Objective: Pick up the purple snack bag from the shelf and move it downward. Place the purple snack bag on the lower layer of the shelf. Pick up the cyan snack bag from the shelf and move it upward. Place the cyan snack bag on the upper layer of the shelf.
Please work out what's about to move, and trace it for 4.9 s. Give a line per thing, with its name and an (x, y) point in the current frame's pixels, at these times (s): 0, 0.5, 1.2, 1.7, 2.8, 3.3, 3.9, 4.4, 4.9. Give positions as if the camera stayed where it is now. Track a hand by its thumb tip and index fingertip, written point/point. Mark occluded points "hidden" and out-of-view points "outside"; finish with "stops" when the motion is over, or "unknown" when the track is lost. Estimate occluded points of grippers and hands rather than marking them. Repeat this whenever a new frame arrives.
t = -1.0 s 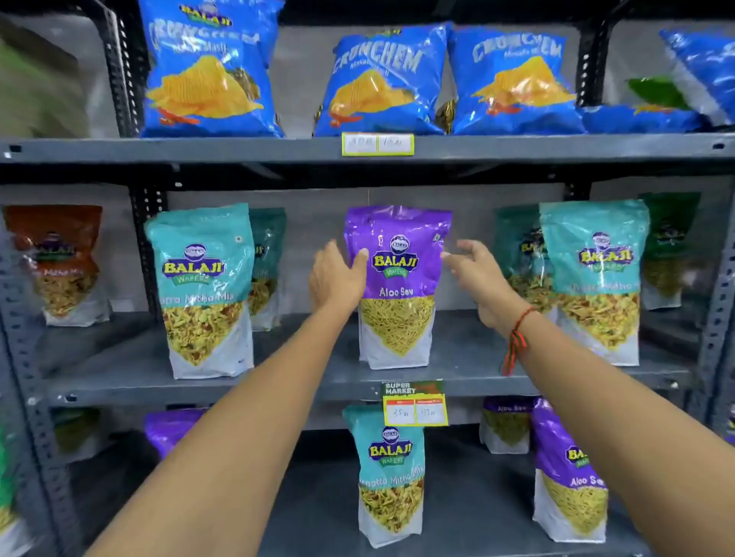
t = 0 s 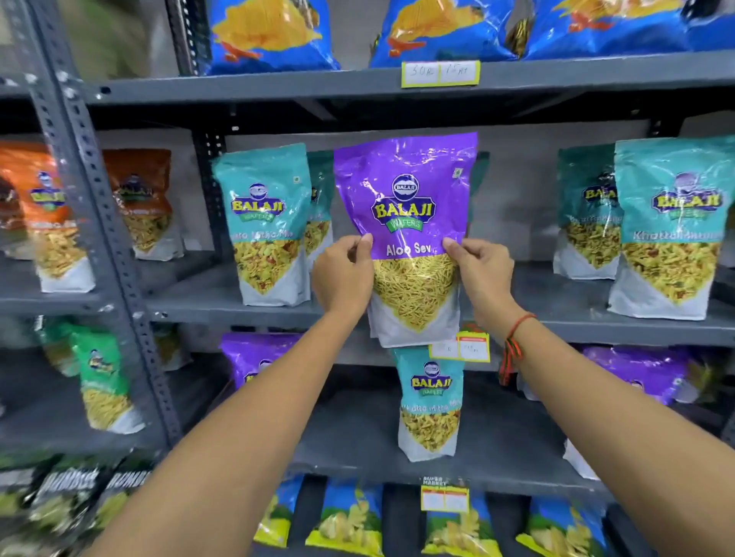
purple Aloo Sev snack bag: (409, 241) (345, 394) (340, 392) (349, 385) stops
cyan Khatta Mitha snack bag: (430, 402) (430, 402) (430, 402) (430, 402) (438, 435) (426, 398) (436, 238) (433, 240) (444, 239)
left hand: (365, 232)/(366, 262) (303, 383)/(305, 403) (311, 397)/(314, 407) (338, 388)/(333, 385) (402, 425)/(403, 428) (373, 367)/(379, 381) (396, 207)/(400, 224) (416, 275)/(390, 259) (423, 303)/(416, 286)
right hand: (446, 236)/(450, 260) (381, 387)/(406, 415) (365, 396)/(367, 413) (379, 419)/(386, 414) (464, 423)/(482, 452) (463, 375)/(490, 409) (470, 216)/(481, 241) (447, 280)/(459, 257) (458, 300)/(462, 275)

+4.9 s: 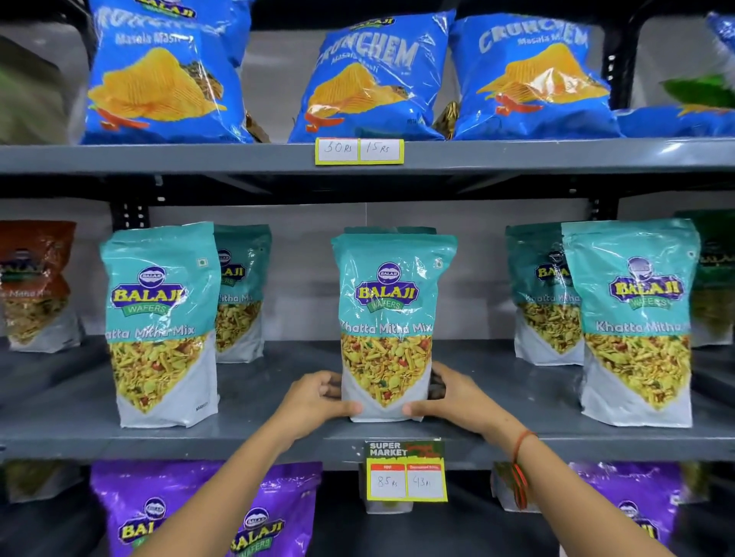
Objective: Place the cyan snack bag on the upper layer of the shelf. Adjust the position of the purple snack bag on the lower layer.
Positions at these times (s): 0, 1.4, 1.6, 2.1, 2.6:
purple Aloo Sev snack bag: (273, 534) (273, 534) (259, 552) (335, 543) (384, 540)
cyan Khatta Mitha snack bag: (388, 327) (401, 315) stops
left hand: (361, 415)/(353, 390) outside outside outside outside
right hand: (403, 413)/(410, 373) outside outside outside outside

